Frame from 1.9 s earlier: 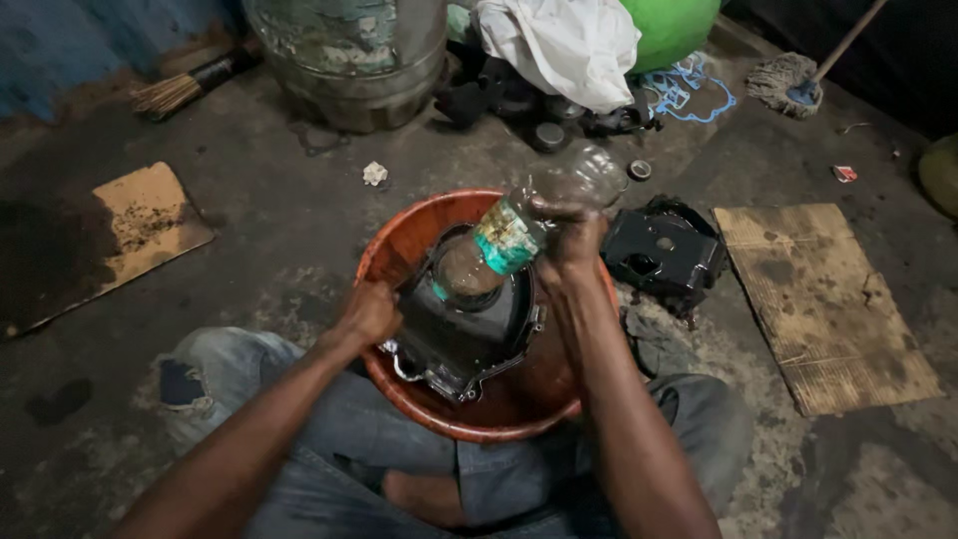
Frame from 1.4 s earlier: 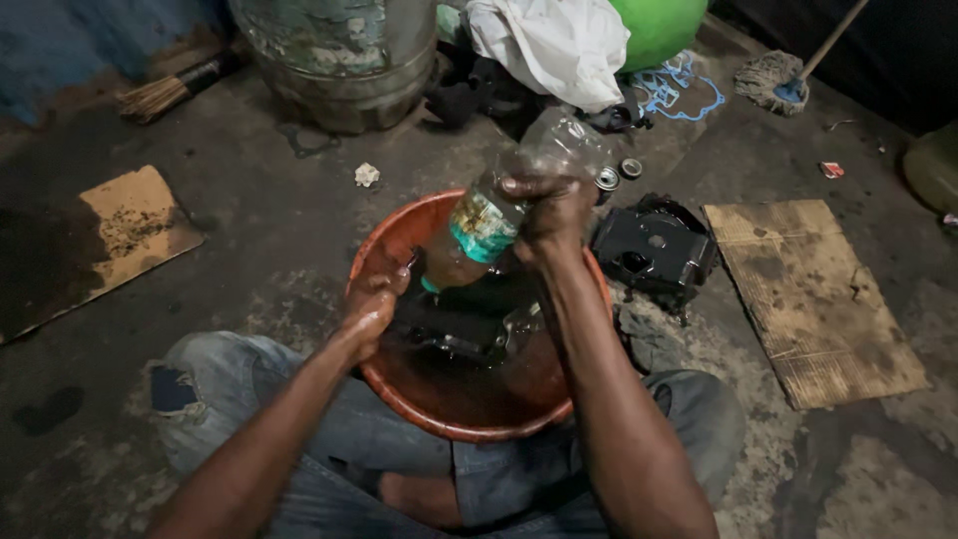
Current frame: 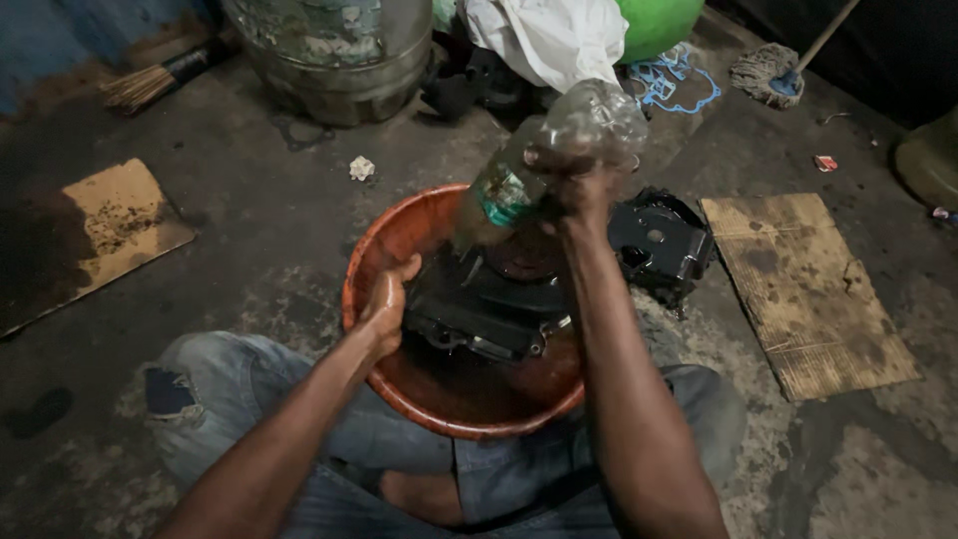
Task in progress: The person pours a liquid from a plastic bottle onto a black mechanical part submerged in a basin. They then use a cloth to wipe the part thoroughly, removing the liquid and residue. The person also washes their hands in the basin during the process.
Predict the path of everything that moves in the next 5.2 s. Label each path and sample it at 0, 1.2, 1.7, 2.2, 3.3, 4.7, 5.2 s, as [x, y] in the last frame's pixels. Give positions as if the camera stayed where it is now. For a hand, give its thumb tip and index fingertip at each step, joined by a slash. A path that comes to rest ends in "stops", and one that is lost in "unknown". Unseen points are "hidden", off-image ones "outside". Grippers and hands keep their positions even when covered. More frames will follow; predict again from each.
clear plastic bottle with green label: [536, 168] [522, 187] [518, 209] [499, 206] [528, 234] [536, 207] [538, 157]
black engine cover with round grille: [486, 302] [486, 302] [481, 275] [468, 262] [463, 224] [450, 251] [452, 288]
small green bottle cap: hidden hidden hidden hidden [453, 312] [446, 276] [438, 255]
left hand: [411, 256]/[437, 272] [430, 282]/[431, 293] [424, 264]/[407, 268] [411, 252]/[401, 262] [406, 240]/[395, 252] [380, 237]/[375, 228] [371, 259]/[365, 249]
right hand: [558, 151]/[555, 141] [562, 168]/[544, 155] [553, 170]/[542, 158] [529, 174]/[516, 178] [549, 209]/[551, 200] [581, 177]/[571, 167] [583, 133]/[558, 120]

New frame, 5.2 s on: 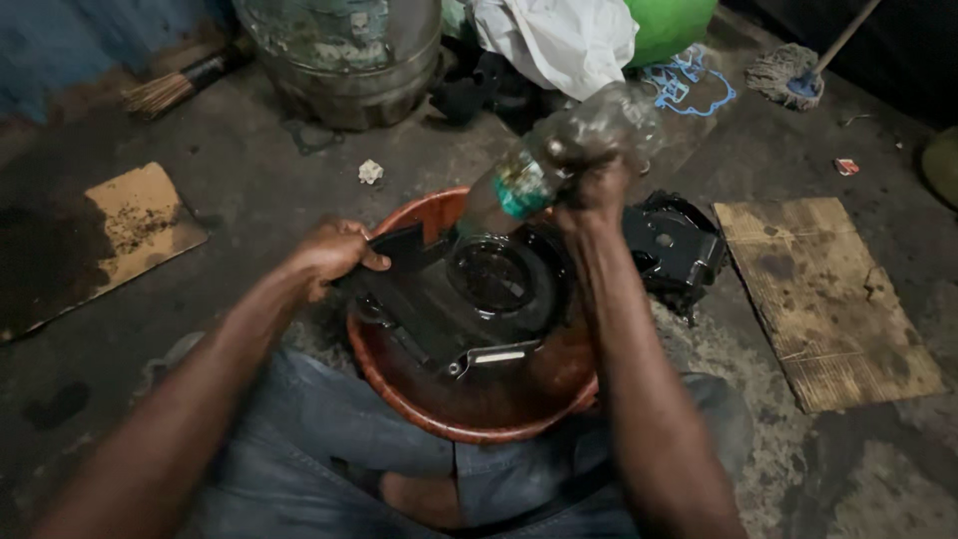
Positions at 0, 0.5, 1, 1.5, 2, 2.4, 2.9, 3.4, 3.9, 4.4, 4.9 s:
clear plastic bottle with green label: [551, 162] [541, 173] [536, 181] [553, 202] [557, 214] [567, 199] [592, 125] [596, 162] [608, 187] [653, 221] [599, 248]
black engine cover with round grille: [464, 292] [465, 288] [454, 267] [461, 239] [461, 237] [457, 237] [447, 298] [449, 294] [451, 250] [435, 255] [422, 220]
small green bottle cap: [456, 260] [449, 236] [458, 248] [467, 258] [479, 276] hidden hidden hidden [502, 200] [577, 197] [534, 260]
left hand: [384, 262]/[379, 253] [393, 248]/[377, 236] [387, 236]/[373, 230] [394, 224]/[391, 217] [389, 225]/[381, 221] [383, 228]/[372, 225] [380, 251]/[375, 246] [363, 258]/[352, 250] [360, 235]/[366, 224] [356, 276]/[342, 279] [333, 250]/[322, 260]
right hand: [597, 137]/[572, 125] [576, 135]/[568, 134] [567, 152]/[557, 143] [565, 183]/[575, 166] [607, 181]/[583, 174] [617, 168]/[585, 164] [603, 129]/[608, 119] [635, 145]/[640, 131] [646, 179]/[650, 171] [702, 216]/[680, 204] [633, 222]/[609, 214]

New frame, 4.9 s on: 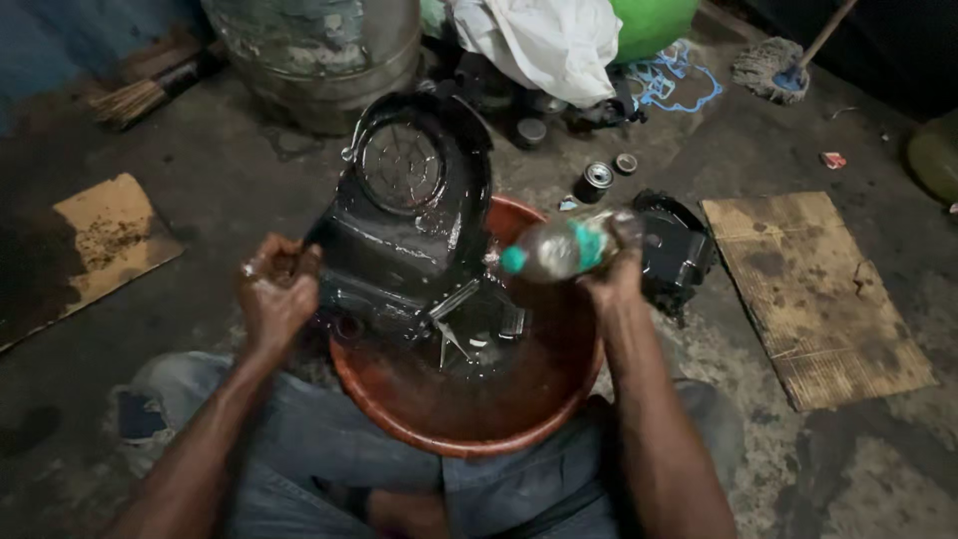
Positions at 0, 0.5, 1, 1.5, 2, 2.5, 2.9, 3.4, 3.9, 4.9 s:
clear plastic bottle with green label: [576, 247] [492, 371] [483, 365] stops
black engine cover with round grille: [404, 222] [413, 161] [495, 136] [515, 127] [515, 148] [515, 147] [503, 126] [504, 161] [583, 107] [630, 239]
small green bottle cap: [512, 260] [516, 441] stops
left hand: [314, 254]/[302, 265] [316, 190]/[304, 190] [400, 210]/[408, 181] [422, 229]/[419, 195] [430, 231]/[431, 211] [428, 238]/[417, 215] [398, 214]/[403, 191] [406, 221]/[408, 207] [505, 172]/[499, 169] [620, 308]/[624, 290]
right hand: [617, 219]/[593, 212] [487, 327]/[490, 324] [477, 244]/[461, 237] [449, 233]/[442, 242] [447, 217]/[433, 227] [450, 212]/[432, 227] [458, 252]/[465, 254] [504, 263]/[506, 247] [501, 289]/[505, 275] [466, 285]/[453, 280]

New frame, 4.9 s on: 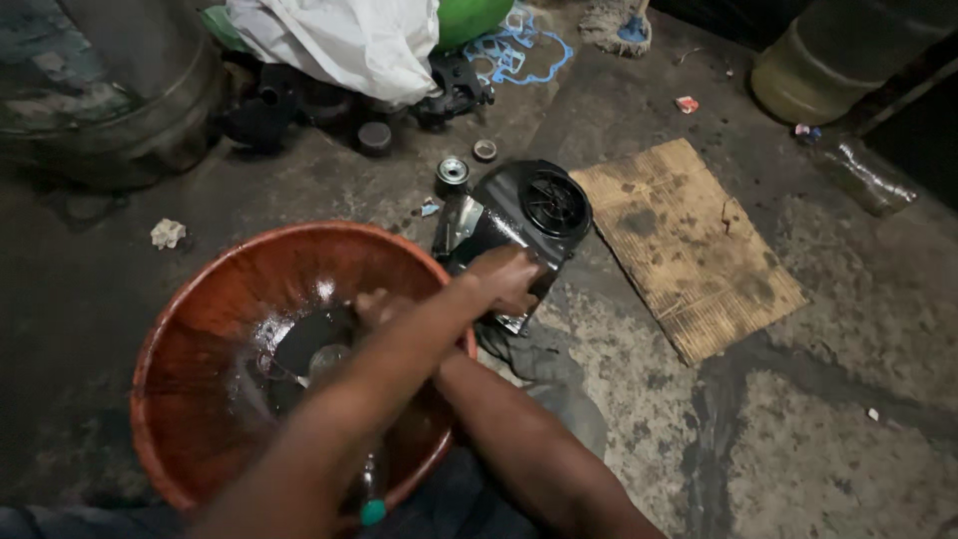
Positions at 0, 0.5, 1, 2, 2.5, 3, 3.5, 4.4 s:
clear plastic bottle with green label: [347, 422] [347, 422] [432, 301] [213, 373] [233, 362] [245, 294] [238, 294] [251, 271]
black engine cover with round grille: [512, 232] [553, 242] stops
small green bottle cap: [371, 512] [371, 512] [467, 285] hidden hidden [400, 291] [380, 355] [380, 355]
left hand: [526, 300]/[529, 279] [408, 245]/[414, 235] [435, 355]/[430, 257] [314, 364]/[353, 314] [289, 341]/[323, 329] [295, 317]/[313, 259] [311, 307]/[316, 232] [275, 274]/[331, 230]
right hand: [355, 303]/[344, 299] [413, 327]/[421, 316] [452, 294]/[453, 308] [386, 260]/[404, 284] [366, 254]/[362, 253] [420, 278]/[414, 282] [416, 266]/[404, 275] [406, 271]/[388, 273]

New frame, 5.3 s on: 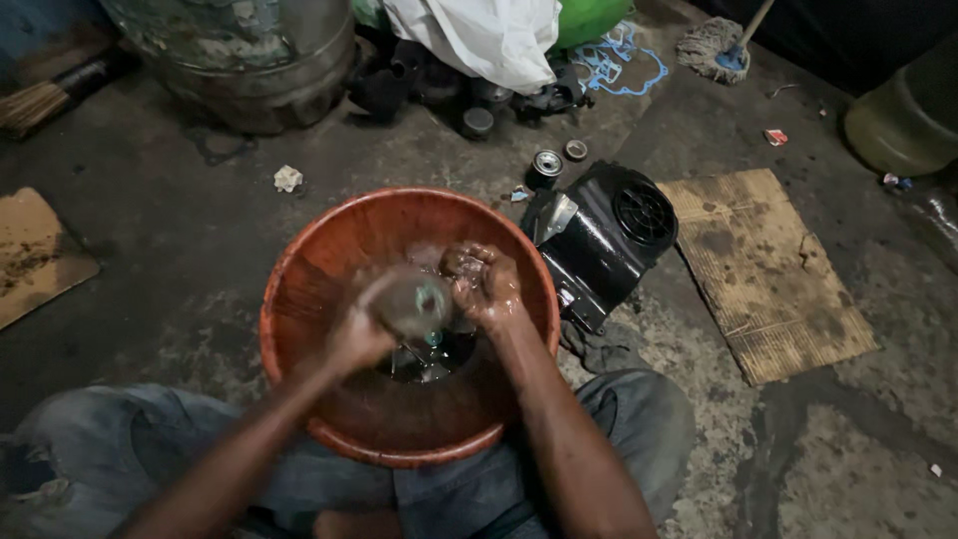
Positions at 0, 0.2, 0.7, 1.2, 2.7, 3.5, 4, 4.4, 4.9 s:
clear plastic bottle with green label: [404, 304] [434, 386] [421, 395] stops
left hand: [419, 340]/[408, 275] [436, 402]/[457, 360] [411, 236]/[452, 239] [417, 220]/[467, 220] [433, 226]/[469, 229] [415, 234]/[427, 235] [426, 234]/[435, 236] [439, 305]/[438, 306] [447, 258]/[449, 258]
right hand: [475, 245]/[477, 252] [479, 249]/[478, 251] [433, 241]/[420, 233] [393, 277]/[404, 240] [427, 244]/[420, 232] [412, 277]/[419, 243] [407, 312]/[416, 247] [410, 319]/[395, 266] [426, 264]/[433, 227]

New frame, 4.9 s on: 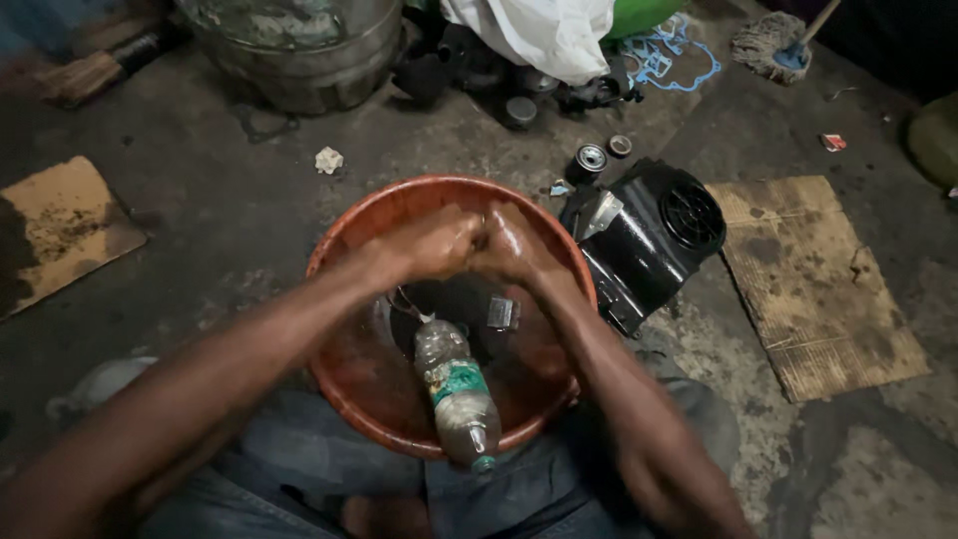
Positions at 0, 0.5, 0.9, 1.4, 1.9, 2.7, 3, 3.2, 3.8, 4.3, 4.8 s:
round orange basin: [451, 317] [451, 317] [453, 319] [454, 322] [424, 295] [324, 193] stops
grey cloth rag: [647, 356] [647, 356] [647, 356] [621, 354] [613, 344] [526, 225] [537, 244] [499, 286] [532, 201] [606, 135] [655, 111]
left hand: [485, 247]/[486, 247] [486, 201]/[486, 196] [424, 261]/[437, 252] [364, 242]/[354, 237] [312, 244]/[294, 235] [239, 257]/[205, 252] [441, 214]/[455, 228] [506, 204]/[527, 213] [510, 149]/[532, 146] [550, 124]/[578, 123] [567, 111]/[599, 108]
right hand: [462, 251]/[471, 215] [485, 200]/[481, 158] [570, 255]/[580, 253] [600, 336]/[605, 324] [611, 319]/[620, 316] [580, 189]/[582, 186] [564, 161]/[559, 159] [504, 188]/[509, 181] [530, 181]/[524, 183] [570, 140]/[563, 145] [579, 135]/[574, 138]

